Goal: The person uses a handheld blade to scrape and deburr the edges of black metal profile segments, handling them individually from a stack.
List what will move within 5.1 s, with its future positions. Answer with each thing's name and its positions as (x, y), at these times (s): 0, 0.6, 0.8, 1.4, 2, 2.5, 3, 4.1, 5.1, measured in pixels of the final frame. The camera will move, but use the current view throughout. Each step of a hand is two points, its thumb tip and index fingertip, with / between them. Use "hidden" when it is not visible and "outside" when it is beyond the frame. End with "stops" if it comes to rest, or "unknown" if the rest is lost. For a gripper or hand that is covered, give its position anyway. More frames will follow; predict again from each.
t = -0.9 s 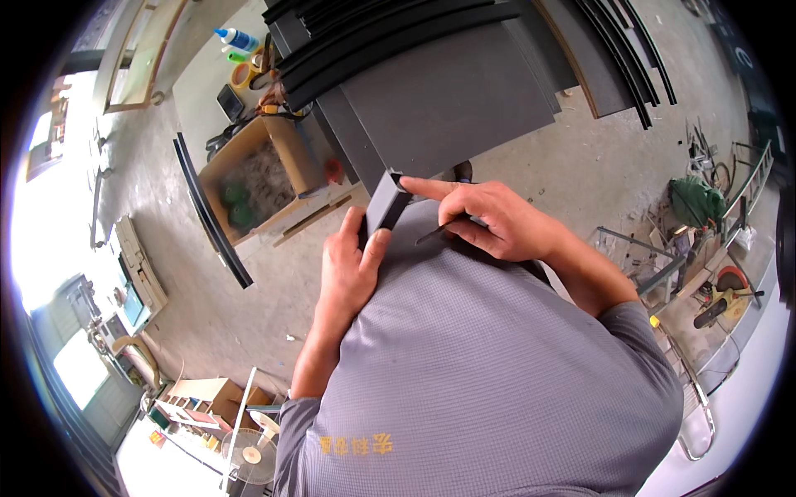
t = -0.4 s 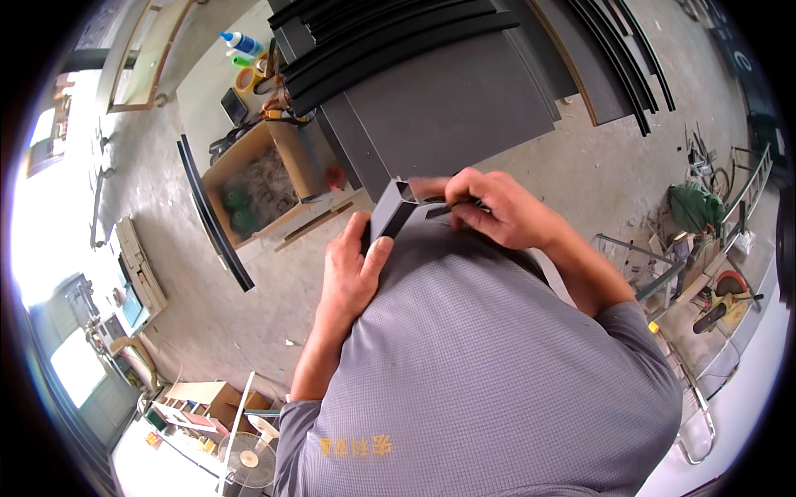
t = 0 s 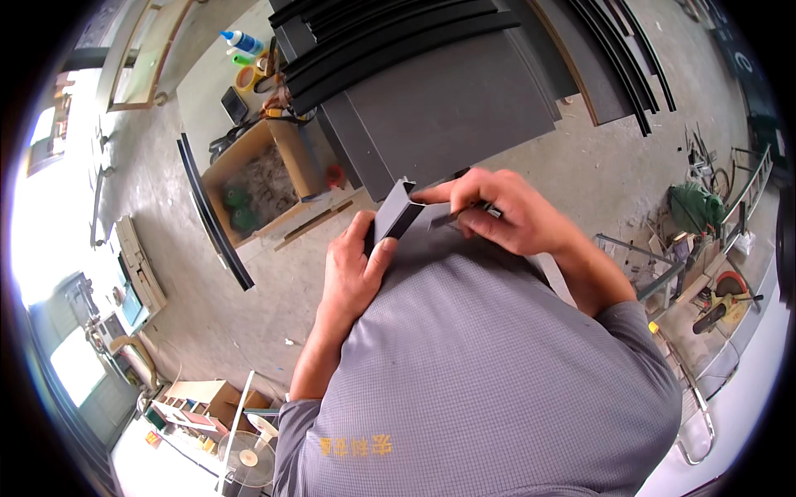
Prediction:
handheld metal scraper blade: (468, 212) (490, 174) (463, 182) (480, 157) (476, 139) (480, 178) (476, 214) (564, 137) (518, 141)
black metal profile segment: (392, 217) (392, 218) (393, 221) (389, 217) (281, 248) (277, 241) (272, 220) (398, 81) (398, 81)
black metal profile segment: (208, 216) (208, 216) (208, 216) (208, 216) (208, 216) (208, 216) (208, 216) (208, 216) (335, 197)
left hand: (394, 236)/(377, 221) (397, 240)/(379, 224) (397, 242)/(378, 224) (395, 238)/(377, 217) (265, 241)/(288, 217) (127, 312)/(127, 305) (140, 289)/(143, 277) (226, 209)/(201, 220) (347, 183)/(352, 174)
right hand: (458, 212)/(461, 202) (482, 172)/(480, 167) (461, 183)/(457, 176) (480, 159)/(474, 156) (466, 142)/(464, 134) (482, 165)/(478, 162) (472, 205)/(474, 197) (559, 105)/(555, 106) (514, 121)/(507, 119)

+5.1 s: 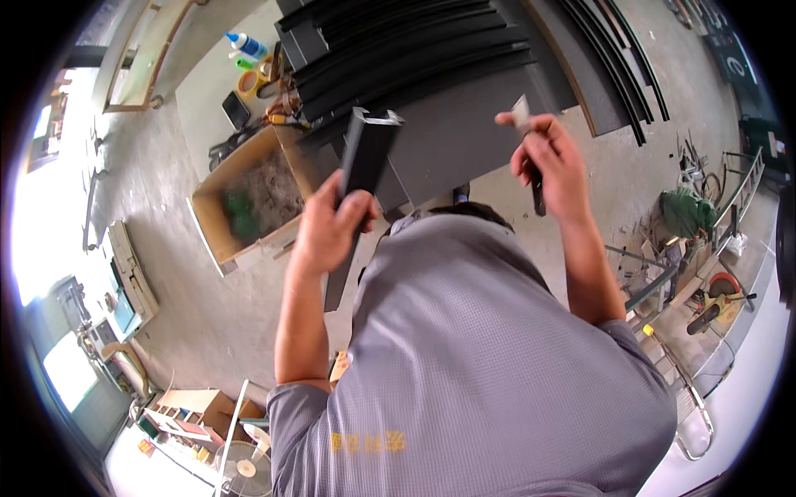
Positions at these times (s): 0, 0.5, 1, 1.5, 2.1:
handheld metal scraper blade: (531, 155) (500, 186) (499, 192) (500, 188) (481, 216)
black metal profile segment: (352, 205) (362, 254) (361, 258) (360, 255) (363, 267)
left hand: (365, 191)/(368, 183) (409, 243)/(392, 230) (409, 245)/(391, 233) (408, 243)/(389, 233) (407, 258)/(384, 249)
right hand: (528, 136)/(522, 134) (481, 178)/(483, 177) (480, 182)/(484, 180) (481, 186)/(482, 183) (459, 211)/(460, 206)

